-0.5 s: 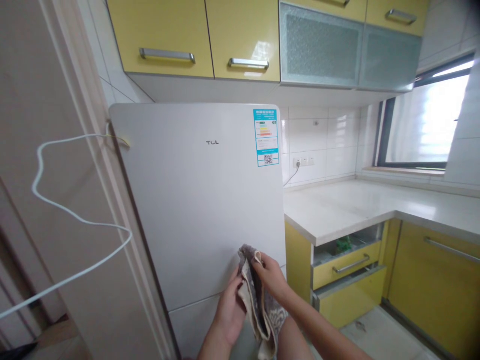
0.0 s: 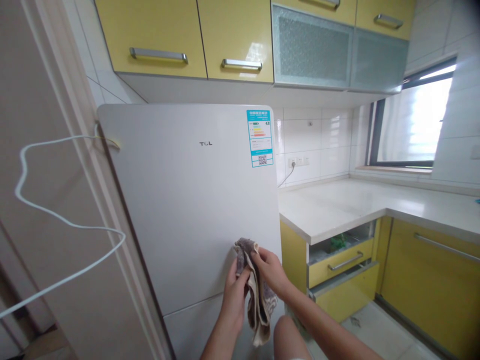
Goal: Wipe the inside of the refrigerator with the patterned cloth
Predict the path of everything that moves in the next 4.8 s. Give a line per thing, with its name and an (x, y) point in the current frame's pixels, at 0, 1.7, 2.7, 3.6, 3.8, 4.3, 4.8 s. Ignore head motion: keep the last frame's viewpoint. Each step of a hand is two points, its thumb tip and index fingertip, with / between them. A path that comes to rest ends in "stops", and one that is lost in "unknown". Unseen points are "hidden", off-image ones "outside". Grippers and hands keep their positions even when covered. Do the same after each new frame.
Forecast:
gray-brown patterned cloth: (255, 288) (242, 281) (247, 269) (256, 290) (262, 308) (260, 284) (261, 297)
right hand: (251, 252)/(250, 262) (289, 221)/(285, 218) (289, 226)/(287, 222) (268, 233)/(272, 234) (253, 241)/(257, 241) (268, 241)/(262, 236) (274, 248)/(275, 247)

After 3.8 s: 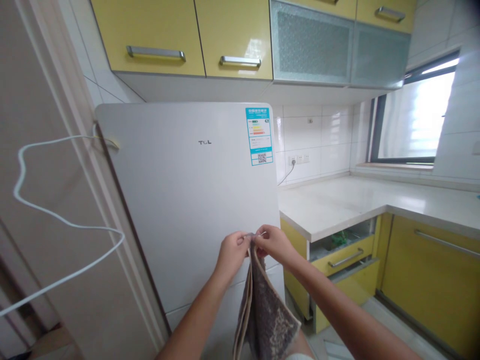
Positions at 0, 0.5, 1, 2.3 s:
gray-brown patterned cloth: (263, 305) (260, 281) (261, 294) (312, 205)
left hand: (254, 236)/(254, 239) (255, 245)/(257, 242) (240, 240)/(240, 238) (294, 181)/(296, 178)
right hand: (253, 239)/(257, 239) (268, 238)/(262, 234) (274, 245)/(275, 245) (312, 175)/(312, 173)

